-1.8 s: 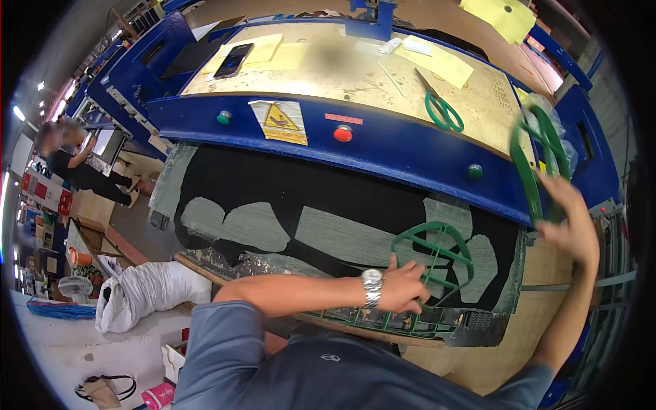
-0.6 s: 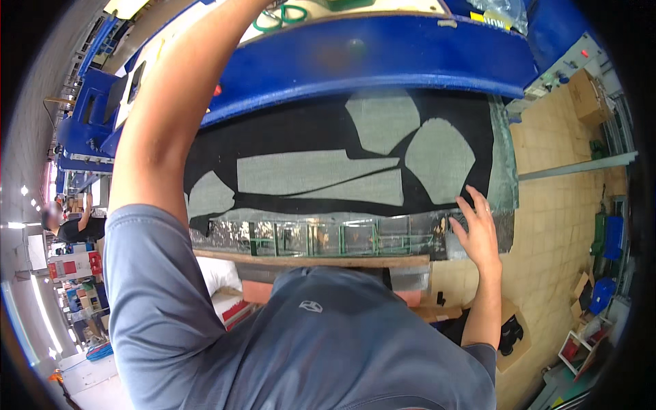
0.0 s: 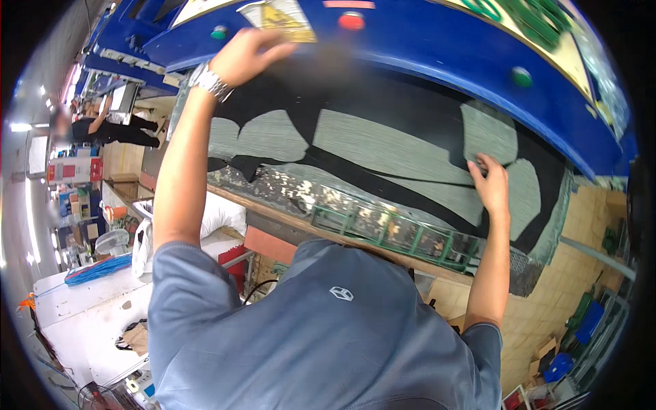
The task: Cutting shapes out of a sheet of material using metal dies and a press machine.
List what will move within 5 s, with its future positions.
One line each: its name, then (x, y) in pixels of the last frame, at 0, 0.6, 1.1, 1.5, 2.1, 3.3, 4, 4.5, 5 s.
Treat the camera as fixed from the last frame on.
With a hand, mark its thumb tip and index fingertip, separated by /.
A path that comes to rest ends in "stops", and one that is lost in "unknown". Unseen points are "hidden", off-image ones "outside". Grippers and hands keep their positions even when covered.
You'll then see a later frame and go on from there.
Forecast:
large black material sheet: (374, 118) (357, 121) (353, 127) (335, 129) (353, 124) stops
long green ladder-shaped die: (395, 228) (395, 228) (395, 228) (395, 228) (406, 231) (349, 138) (318, 135) (329, 138) (328, 138)
left hand: (289, 56)/(283, 51) (212, 110)/(202, 118) (201, 132)/(189, 140) (193, 150)/(182, 157) (256, 152)/(254, 140) (277, 198)/(279, 191) (249, 151)/(242, 133) stops
right hand: (472, 164)/(480, 157) (479, 138)/(494, 153) (472, 167)/(487, 184) (459, 197)/(475, 217) (409, 256)/(426, 227) (361, 162)/(361, 125) (321, 156)/(318, 121) (405, 171)/(418, 166) (404, 169)/(419, 163)

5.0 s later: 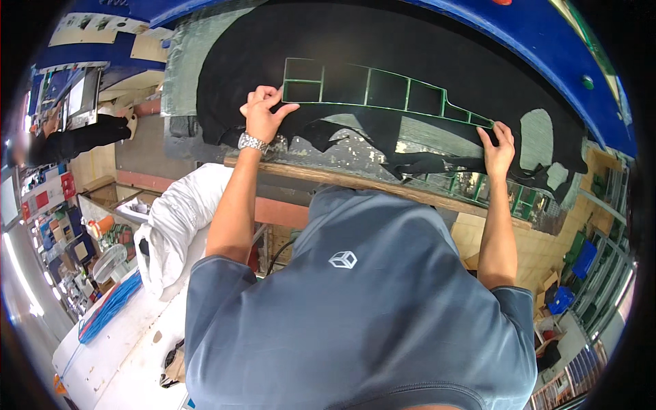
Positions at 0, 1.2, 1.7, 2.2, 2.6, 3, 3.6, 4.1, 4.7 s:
long green ladder-shaped die: (392, 92) (371, 94) (370, 94) (369, 89) stops
long green ladder-shaped die: (472, 189) (472, 189) (474, 187) (497, 213) (473, 137) (370, 45) (324, 51) (370, 52) (371, 20)
left hand: (297, 108)/(288, 90) (272, 108)/(264, 92) (273, 110)/(257, 84) (273, 115)/(255, 94) (267, 102)/(254, 87) (260, 65)/(255, 54) (265, 58)/(263, 49) (259, 59)/(257, 50) (281, 80)/(282, 71)
right hand: (481, 130)/(492, 125) (483, 168)/(492, 150) (482, 210)/(484, 199) (517, 225)/(521, 220) (521, 172)/(525, 164) (399, 69)/(400, 63) (418, 56)/(418, 50) (469, 85)/(474, 84) (535, 96)/(535, 95)

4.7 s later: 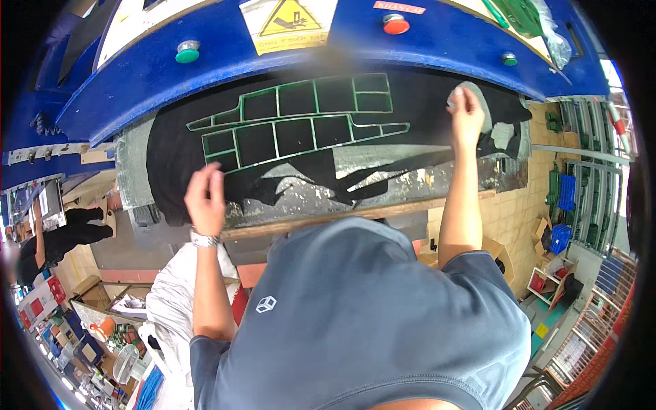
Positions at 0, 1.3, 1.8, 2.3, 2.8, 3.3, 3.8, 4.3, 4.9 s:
large black material sheet: (333, 118) (298, 76) (304, 91) (312, 116) stops
long green ladder-shaped die: (302, 135) (302, 135) (302, 135) (296, 153) (291, 160) (307, 163) (344, 207) (334, 202) (334, 202)
sliding press table with cutting board: (328, 159) (320, 90) (308, 119) (315, 157) stops
long black cut piece: hidden hidden hidden hidden hidden hidden (284, 169) (239, 206) (187, 254)
left hand: (222, 174)/(220, 165) (288, 140)/(290, 127) (286, 180)/(285, 172) (213, 161)/(215, 160) (130, 220)/(128, 214) (205, 172)/(210, 166) (234, 159)/(225, 155) (185, 223)/(180, 212) (178, 280)/(178, 275)
right hand: (457, 91)/(458, 88) (395, 132)/(401, 124) (383, 154)/(390, 140) (293, 180)/(280, 147) (300, 178)/(296, 165) (310, 193)/(310, 190) (351, 232)/(352, 229) (313, 189)/(311, 176) (232, 198)/(236, 181)

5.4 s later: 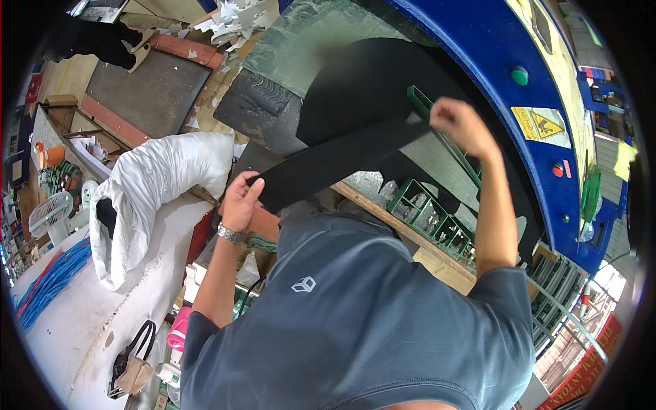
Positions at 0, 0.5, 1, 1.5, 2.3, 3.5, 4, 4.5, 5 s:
long green ladder-shaped die: (446, 135) (457, 138) (483, 138) (458, 202) hidden (483, 215) (483, 215) (483, 215) hidden
long black cut piece: (338, 159) (352, 128) (352, 128) (352, 128) (352, 128) (352, 128) (352, 128) (334, 134) (318, 194)
long black cut piece: hidden hidden (484, 157) (469, 163) (558, 222) (346, 119) (354, 112) (355, 160) (328, 397)
left hand: (261, 179)/(261, 174) (272, 192)/(270, 185) (400, 111)/(390, 95) (411, 97)/(391, 83) (558, 196)/(559, 164) (297, 165)/(299, 157) (284, 171)/(280, 165) (301, 139)/(296, 81) (321, 217)/(279, 214)
right hand: (433, 122)/(436, 120) (449, 133)/(462, 107) (499, 177)/(516, 146) (474, 228)/(485, 200) (552, 201)/(560, 199) (406, 55)/(413, 57) (402, 59)/(412, 55) (411, 46)/(405, 22) unknown

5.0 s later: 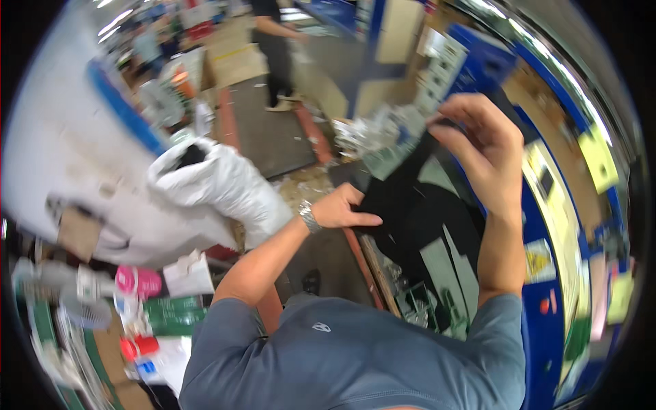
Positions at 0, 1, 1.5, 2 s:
long black cut piece: (395, 187) (220, 400) outside (211, 399)
long black cut piece: (397, 182) hidden hidden outside
left hand: (377, 222)/(351, 214) outside/(260, 406) outside outside/(261, 407)
right hand: (434, 132)/(439, 110) outside outside outside

